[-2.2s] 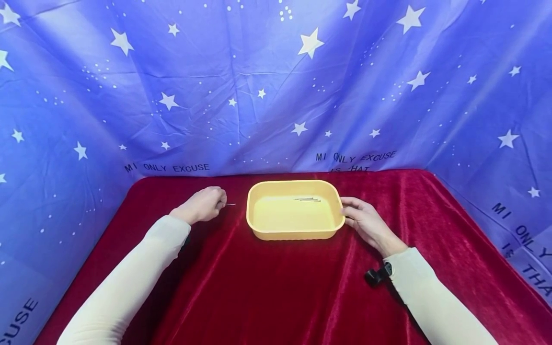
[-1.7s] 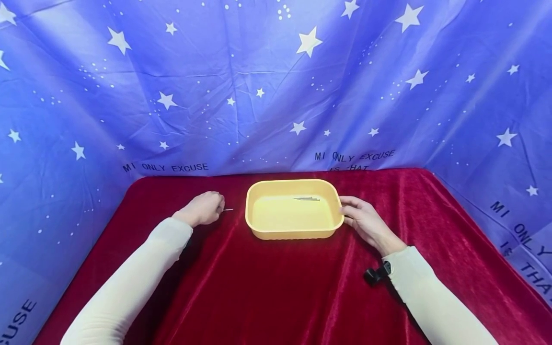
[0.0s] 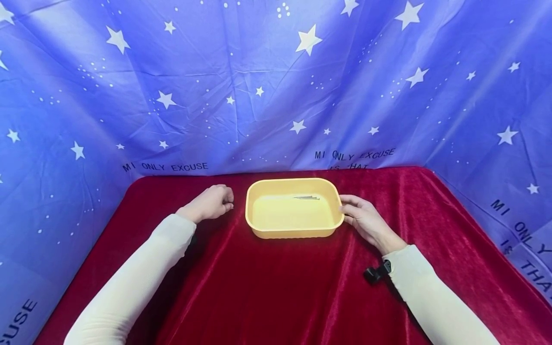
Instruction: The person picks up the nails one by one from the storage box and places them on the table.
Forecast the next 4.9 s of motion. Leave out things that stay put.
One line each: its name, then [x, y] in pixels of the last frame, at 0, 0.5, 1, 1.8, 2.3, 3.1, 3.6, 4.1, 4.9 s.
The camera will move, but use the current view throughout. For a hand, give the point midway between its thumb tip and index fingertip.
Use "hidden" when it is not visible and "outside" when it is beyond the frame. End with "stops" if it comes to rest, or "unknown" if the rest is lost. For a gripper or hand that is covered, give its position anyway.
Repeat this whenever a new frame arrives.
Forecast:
left hand: [237, 206] [248, 195] [264, 187] [298, 183] [318, 185] [321, 197] stops

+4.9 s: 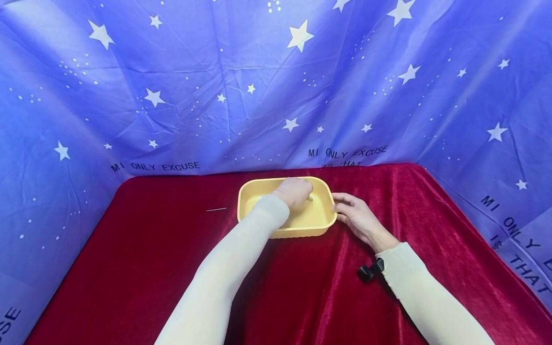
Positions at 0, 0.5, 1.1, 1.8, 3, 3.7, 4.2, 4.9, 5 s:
thin metal nail: hidden hidden [307, 200] [309, 198] [299, 184] [278, 191] [260, 197] [236, 205] [233, 207]
left hand: [313, 197] [312, 198] [313, 201] [306, 195] [301, 184] [278, 191] [259, 196] [237, 207] [234, 208]

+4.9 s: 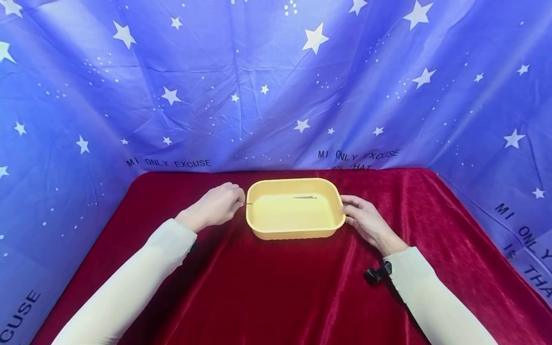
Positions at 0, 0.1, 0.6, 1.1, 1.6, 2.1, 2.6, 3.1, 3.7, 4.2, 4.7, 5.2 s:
thin metal nail: [247, 203] [243, 205] [237, 210] [232, 212] [231, 214] stops
left hand: [247, 205] [245, 206] [236, 211] [229, 213] [227, 214] [228, 215] [228, 216] [230, 214] [235, 210] [245, 205] [261, 197] [280, 192]

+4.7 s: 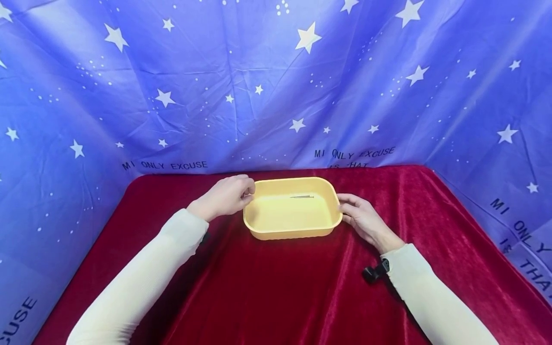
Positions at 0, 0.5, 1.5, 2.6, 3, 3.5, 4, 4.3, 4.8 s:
left hand: [257, 197] [276, 192] [298, 186] [309, 188] [310, 189] [313, 191] [314, 193] stops

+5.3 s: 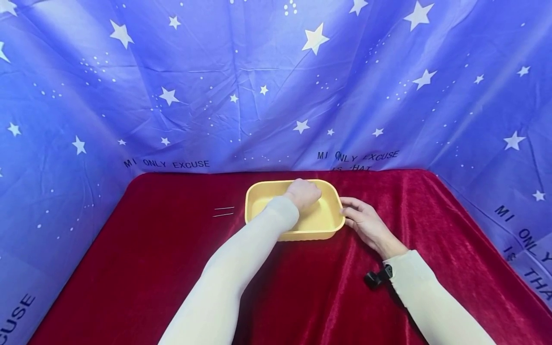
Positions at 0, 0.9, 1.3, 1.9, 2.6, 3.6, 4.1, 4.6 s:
thin metal nail: hidden hidden hidden [311, 198] [306, 190] [280, 191] [265, 192] [247, 197]
left hand: [319, 198] [318, 198] [316, 199] [313, 196] [307, 190] [280, 190] [266, 190] [248, 198]

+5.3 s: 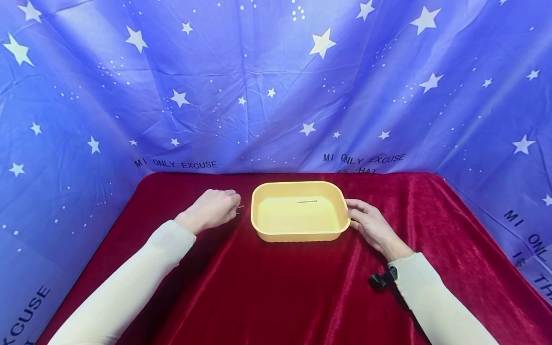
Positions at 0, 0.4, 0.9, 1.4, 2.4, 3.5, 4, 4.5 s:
thin metal nail: [239, 207] [235, 213] [233, 217] [233, 219] stops
left hand: [239, 209] [233, 215] [233, 219] [234, 221] [232, 221] [240, 209] [249, 199] [260, 196]

